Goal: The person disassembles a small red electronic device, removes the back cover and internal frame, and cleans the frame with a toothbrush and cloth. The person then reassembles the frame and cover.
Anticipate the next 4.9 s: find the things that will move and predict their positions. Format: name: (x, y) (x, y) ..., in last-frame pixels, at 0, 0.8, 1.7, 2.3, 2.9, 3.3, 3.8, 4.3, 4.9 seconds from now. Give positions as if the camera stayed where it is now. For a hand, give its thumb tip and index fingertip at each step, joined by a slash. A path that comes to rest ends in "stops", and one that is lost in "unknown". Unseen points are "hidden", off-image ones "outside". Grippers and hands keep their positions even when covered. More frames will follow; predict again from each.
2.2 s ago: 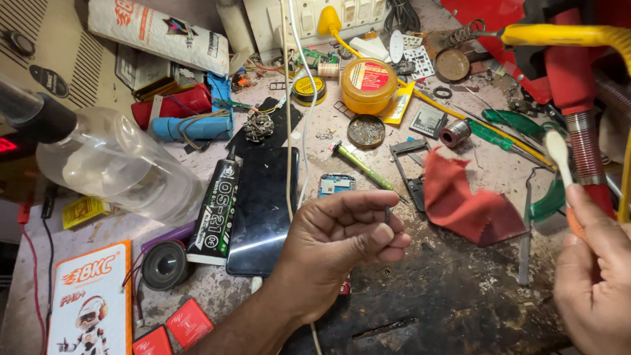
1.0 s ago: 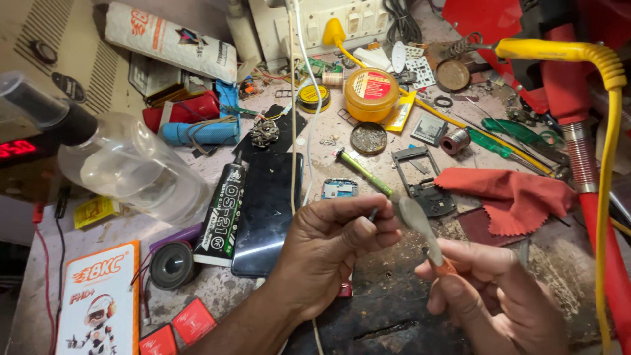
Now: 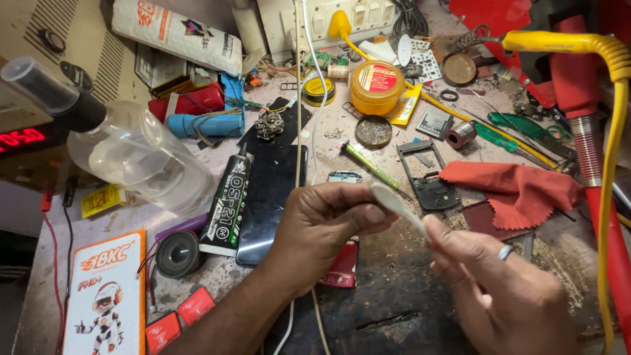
white and orange toothbrush: (426, 234) (454, 247) (429, 231) (507, 176) (521, 194) stops
tiny dark phone button piece: (382, 201) (382, 198) (390, 204) (395, 209) (402, 218) (420, 231) (415, 241) (414, 226) (411, 226)
left hand: (377, 213)/(385, 201) (374, 201)/(390, 190) (369, 195)/(384, 188) (384, 207)/(398, 207) (392, 218)/(405, 220) (400, 229)/(419, 228) (404, 237)/(409, 244) (382, 239)/(374, 257) outside/(575, 337)
right hand: (447, 253)/(441, 220) (464, 272)/(453, 236) (438, 252)/(439, 222) (505, 189)/(515, 165) (459, 224)/(468, 192) (434, 241)/(440, 223) (426, 252)/(429, 233) (423, 239)/(430, 225) (420, 238)/(427, 223)

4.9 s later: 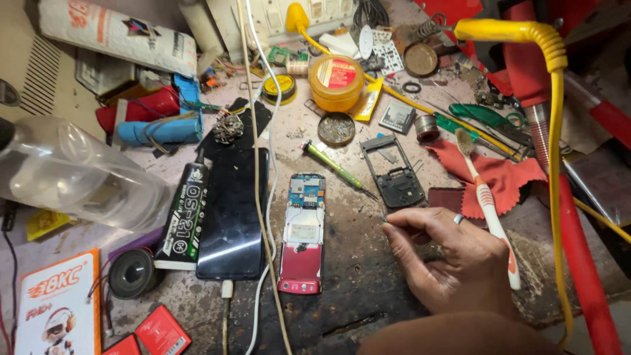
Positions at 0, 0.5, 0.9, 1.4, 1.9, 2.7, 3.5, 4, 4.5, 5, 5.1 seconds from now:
black plastic phone frame: (391, 172) (391, 172) (394, 171) (391, 170) (395, 168) (385, 184) (375, 182) (383, 183) (399, 205) stops
tiny dark phone button piece: (384, 221) (411, 204) (414, 203) (410, 204) (414, 204) (420, 203) (422, 217) (443, 230) (431, 224) hidden hidden
left hand: (552, 343)/(534, 324) (352, 136)/(351, 128) (374, 155)/(357, 151) (383, 167)/(358, 146) (391, 176)/(360, 137) (367, 201)/(362, 184) (367, 198)/(347, 190) (377, 212)/(352, 219) (380, 228)/(356, 232) (383, 224)/(367, 225) (387, 225)/(373, 221)
right hand: (393, 233)/(399, 217) (422, 212)/(425, 207) (422, 210)/(426, 206) (418, 211)/(423, 208) (430, 201)/(431, 200) (430, 213)/(436, 199) (432, 231)/(440, 213) (447, 238)/(466, 242) (432, 232)/(450, 217) (448, 231)/(495, 211) (446, 233)/(496, 217)

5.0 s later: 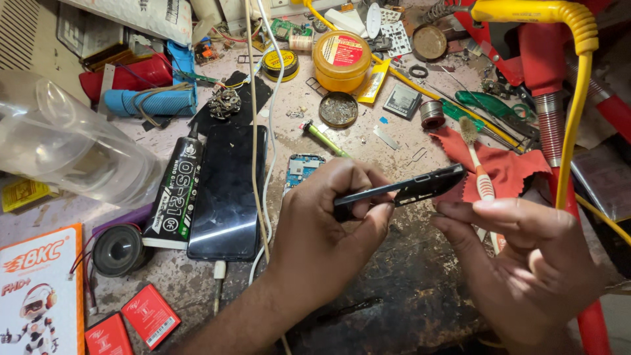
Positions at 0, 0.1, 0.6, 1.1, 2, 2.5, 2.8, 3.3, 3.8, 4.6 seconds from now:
black plastic phone frame: (400, 189) (400, 192) (403, 191) (411, 197) (411, 193) (412, 194) (414, 193) (413, 196) (390, 194) (356, 187)
left hand: (380, 211)/(365, 211) (384, 212)/(371, 207) (386, 212)/(361, 130) (395, 215)/(385, 148) (392, 201)/(384, 134) (392, 196)/(386, 133) (392, 194)/(397, 135) (390, 193)/(393, 134) (372, 191)/(372, 140) (348, 186)/(345, 135)
right hand: (444, 221)/(494, 203) (442, 223)/(495, 208) (436, 219)/(464, 213) (440, 224)/(452, 208) (424, 225)/(430, 207) (427, 234)/(429, 213) (437, 235)/(431, 215) (439, 234)/(437, 212) (445, 244)/(455, 227) outside

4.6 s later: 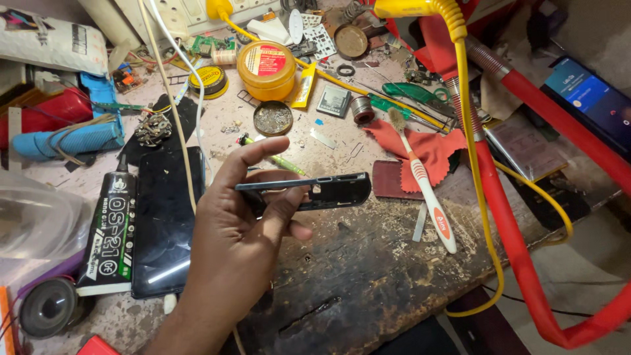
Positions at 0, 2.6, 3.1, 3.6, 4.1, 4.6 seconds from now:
black plastic phone frame: (308, 192) (305, 174) (323, 178) (330, 163) (332, 171) (336, 172)
left hand: (299, 192)/(288, 143) (297, 174)/(286, 128) (301, 176)/(277, 124) (322, 190)/(287, 139) (318, 190)/(281, 132) (317, 189)/(283, 129)
right hand: (563, 143)/(586, 122) (501, 181)/(543, 134) (382, 181)/(371, 150) (387, 187)/(390, 155) (388, 205)/(393, 161) (396, 210)/(400, 165)

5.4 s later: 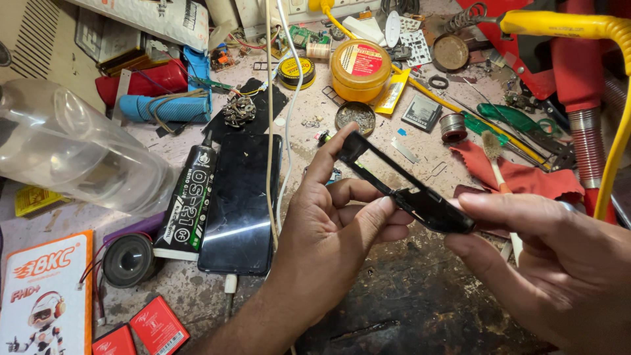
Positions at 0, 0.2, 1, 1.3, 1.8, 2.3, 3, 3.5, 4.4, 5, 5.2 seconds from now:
black plastic phone frame: (405, 185) (411, 180) (428, 189) (429, 193) (424, 205) (421, 213) (412, 215) (415, 176) (419, 184) (412, 170) (407, 167)
left hand: (384, 205)/(353, 129) (392, 206)/(369, 141) (399, 222)/(380, 145) (398, 225)/(381, 146) (398, 226)/(371, 144) (408, 230)/(370, 146) (403, 226)/(369, 144) (390, 209)/(358, 132) (412, 218)/(401, 166) (380, 185)/(335, 125) (383, 179)/(387, 154)
right hand: (458, 238)/(478, 190) (448, 233)/(458, 182) (438, 234)/(433, 193) (432, 237)/(431, 192) (432, 235)/(452, 193) (424, 233)/(453, 197) (421, 248)/(438, 189) (438, 240)/(463, 169) (491, 200)/(439, 168) (476, 201)/(441, 153) (459, 209)/(440, 151)

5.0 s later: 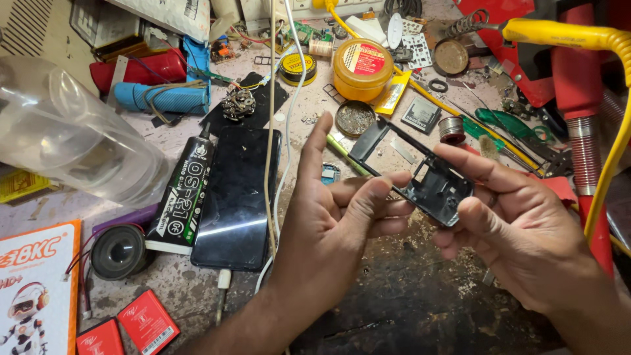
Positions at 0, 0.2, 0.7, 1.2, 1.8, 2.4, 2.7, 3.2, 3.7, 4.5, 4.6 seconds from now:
black plastic phone frame: (409, 172) (404, 168) (347, 119) (339, 116) (363, 146) (363, 147) (362, 148) (367, 153) (382, 158) (388, 161) (390, 160)
tiny dark phone button piece: hidden hidden hidden hidden (434, 144) (437, 143) (440, 143) (442, 147) (414, 153) (412, 154) hidden
left hand: (377, 185)/(334, 123) (380, 179)/(384, 155) (326, 136)/(331, 119) (319, 128)/(325, 114) (346, 146)/(354, 144) (347, 150)/(352, 151) (346, 152)/(353, 150) (351, 156)/(357, 152) (370, 168)/(373, 165) (378, 172)/(381, 168) (379, 173)/(381, 170)
right hand: (471, 204)/(438, 156) (455, 212)/(438, 154) (411, 221)/(407, 203) (385, 207)/(381, 196) (445, 142)/(429, 131) (449, 149)/(431, 127) (453, 148)/(440, 125) (462, 145)/(439, 133) (427, 161)/(420, 147) (423, 162)/(424, 143) (424, 160)/(433, 137)

